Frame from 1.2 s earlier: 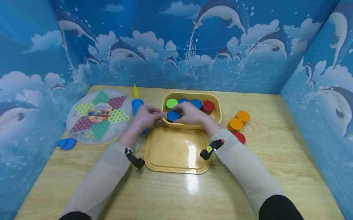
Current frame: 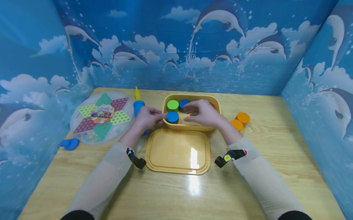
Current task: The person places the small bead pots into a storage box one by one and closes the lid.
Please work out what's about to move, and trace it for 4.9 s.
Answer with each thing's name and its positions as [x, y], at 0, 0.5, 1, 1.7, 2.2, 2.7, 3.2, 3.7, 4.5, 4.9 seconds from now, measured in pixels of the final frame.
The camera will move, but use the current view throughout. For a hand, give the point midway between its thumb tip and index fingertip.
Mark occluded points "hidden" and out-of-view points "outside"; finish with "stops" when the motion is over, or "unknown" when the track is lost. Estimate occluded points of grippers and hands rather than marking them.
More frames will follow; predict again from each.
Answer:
red bead pot: [237, 141] [237, 141] [237, 141] [237, 141] [238, 140] [239, 138] [225, 122] [206, 113] [187, 116] [184, 117]
right hand: [183, 114] [202, 118] [224, 122] [243, 134] [236, 140] [237, 138] [224, 123] [204, 114] [186, 117] [183, 118]

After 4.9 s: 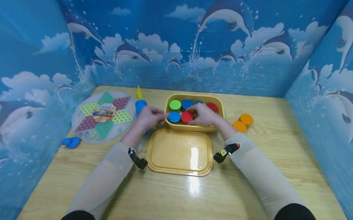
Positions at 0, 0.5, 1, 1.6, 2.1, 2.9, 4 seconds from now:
orange bead pot: [239, 127] [239, 127] [239, 127] [239, 127] [242, 128] [242, 127] [207, 113]
right hand: [185, 119] [192, 115] [214, 114] [241, 122] [242, 128] [241, 125] [206, 114]

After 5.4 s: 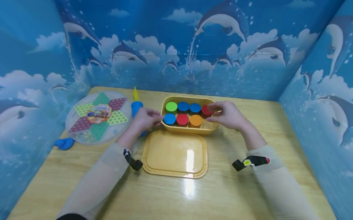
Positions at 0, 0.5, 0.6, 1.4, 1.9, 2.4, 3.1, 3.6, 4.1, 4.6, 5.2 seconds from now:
orange bead pot: [242, 122] [242, 122] [242, 122] [241, 122] [241, 115] [226, 111] [211, 117] [209, 119] stops
right hand: [206, 114] [234, 111] [238, 112] [238, 121] [238, 113] [223, 111] [208, 119] [205, 121] [204, 122] [204, 121] [213, 120]

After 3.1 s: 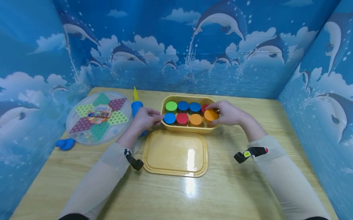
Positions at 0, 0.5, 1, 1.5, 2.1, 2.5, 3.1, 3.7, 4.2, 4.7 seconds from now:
yellow storage box lid: [176, 153] [176, 153] [176, 153] [176, 153] [176, 153] [176, 153] [176, 153] [178, 155] [188, 133] [192, 116]
left hand: [161, 115] [161, 115] [161, 115] [161, 115] [156, 114] [144, 129] [144, 147] [145, 147] [153, 127] [156, 109]
right hand: [207, 118] [204, 120] [204, 121] [204, 120] [212, 119] [218, 132] [207, 153] [212, 154] [225, 132] [227, 117]

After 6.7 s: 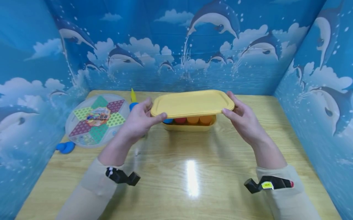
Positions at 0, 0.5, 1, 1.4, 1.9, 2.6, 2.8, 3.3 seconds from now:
yellow storage box lid: [192, 104] [192, 109] [191, 114] [189, 108] [187, 104] [187, 109] stops
left hand: [165, 108] [165, 112] [165, 117] [164, 111] [164, 106] [165, 112] unknown
right hand: [223, 101] [220, 112] [216, 119] [214, 114] [210, 109] [209, 114] stops

